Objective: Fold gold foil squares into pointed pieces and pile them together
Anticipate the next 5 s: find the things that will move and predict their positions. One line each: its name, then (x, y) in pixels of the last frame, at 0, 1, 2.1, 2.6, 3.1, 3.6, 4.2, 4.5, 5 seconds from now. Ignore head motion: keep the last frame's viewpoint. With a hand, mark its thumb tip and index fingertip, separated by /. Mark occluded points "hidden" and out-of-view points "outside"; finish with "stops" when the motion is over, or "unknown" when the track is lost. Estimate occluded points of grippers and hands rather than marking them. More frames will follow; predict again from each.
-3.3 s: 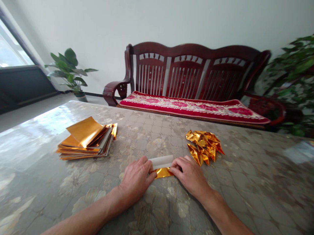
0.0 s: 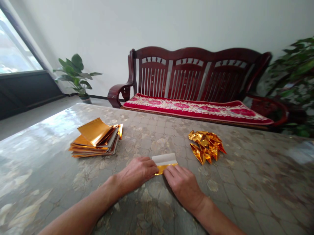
left hand: (158, 174)/(158, 176) (152, 166)/(154, 170) (148, 164)/(154, 167) (151, 165)/(153, 168) (148, 165)/(153, 166) (149, 165)/(153, 167) (151, 164)/(152, 168) (151, 163)/(151, 168) (153, 162)/(152, 167)
right hand: (169, 173)/(167, 178) (164, 168)/(165, 173) (162, 165)/(163, 170) stops

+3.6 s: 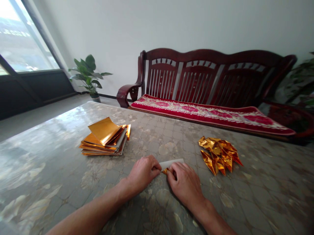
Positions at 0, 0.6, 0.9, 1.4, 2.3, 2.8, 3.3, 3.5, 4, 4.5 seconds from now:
gold foil sheet with white backing: (168, 166) (168, 166) (168, 166) (169, 166) (169, 166) (169, 166) (170, 167) (170, 167) (171, 167) (175, 171)
left hand: (157, 170)/(161, 172) (159, 169)/(160, 173) (159, 168)/(159, 173) (162, 167)/(160, 172) (162, 167)/(158, 171) (162, 167)/(159, 170) (167, 175)/(168, 176) (166, 174)/(168, 175) (164, 176)/(170, 173) (165, 180)/(170, 175)
right hand: (172, 170)/(172, 176) (172, 170)/(172, 176) (172, 170)/(173, 175) (172, 170)/(172, 175) (172, 170)/(173, 174) (173, 170)/(172, 171) (175, 170)/(173, 169) (173, 170)/(172, 169) (174, 172)/(170, 169) (188, 175)/(180, 170)

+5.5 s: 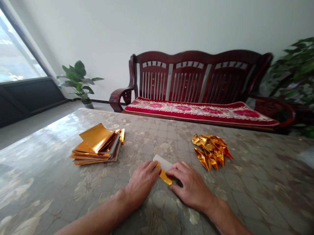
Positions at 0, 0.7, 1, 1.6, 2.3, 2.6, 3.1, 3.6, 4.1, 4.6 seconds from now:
gold foil sheet with white backing: (164, 170) (164, 169) (164, 170) (163, 169) (165, 167) (166, 165) (167, 164) stops
left hand: (159, 176)/(161, 173) (164, 180)/(162, 181) (162, 181)/(162, 181) (156, 166)/(158, 163) (159, 164)/(162, 161) (158, 169)/(162, 166) (161, 173)/(162, 173) (161, 172)/(160, 176) stops
right hand: (172, 183)/(168, 177) (169, 177)/(168, 180) (171, 183)/(168, 179) (166, 171)/(162, 170) (168, 170)/(161, 167) (173, 168)/(168, 168) (170, 169)/(170, 174) (170, 169)/(171, 176) (170, 166)/(172, 173) (169, 166)/(172, 172)

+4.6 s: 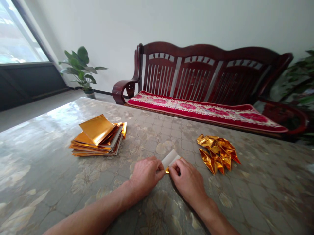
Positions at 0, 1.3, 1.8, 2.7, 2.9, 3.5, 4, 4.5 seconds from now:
left hand: (162, 169)/(161, 173) (164, 170)/(165, 170) (166, 171)/(166, 174) (169, 175)/(169, 174) (170, 179)/(170, 177) (168, 181)/(170, 177) (165, 181)/(166, 178) (172, 181)/(174, 177)
right hand: (173, 166)/(175, 172) (172, 166)/(173, 169) (172, 169)/(172, 169) (182, 169)/(175, 167) (183, 169)/(176, 167) (182, 168)/(178, 168) stops

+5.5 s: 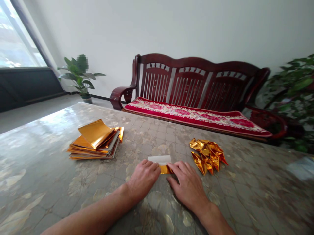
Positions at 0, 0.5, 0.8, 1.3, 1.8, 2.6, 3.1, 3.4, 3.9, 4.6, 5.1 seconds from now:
right hand: (170, 176)/(167, 166) (164, 177)/(160, 170) (167, 174)/(162, 170) (165, 174)/(162, 173) (164, 173)/(163, 176) (169, 174)/(166, 176) (171, 175)/(169, 176) (172, 175)/(169, 177) stops

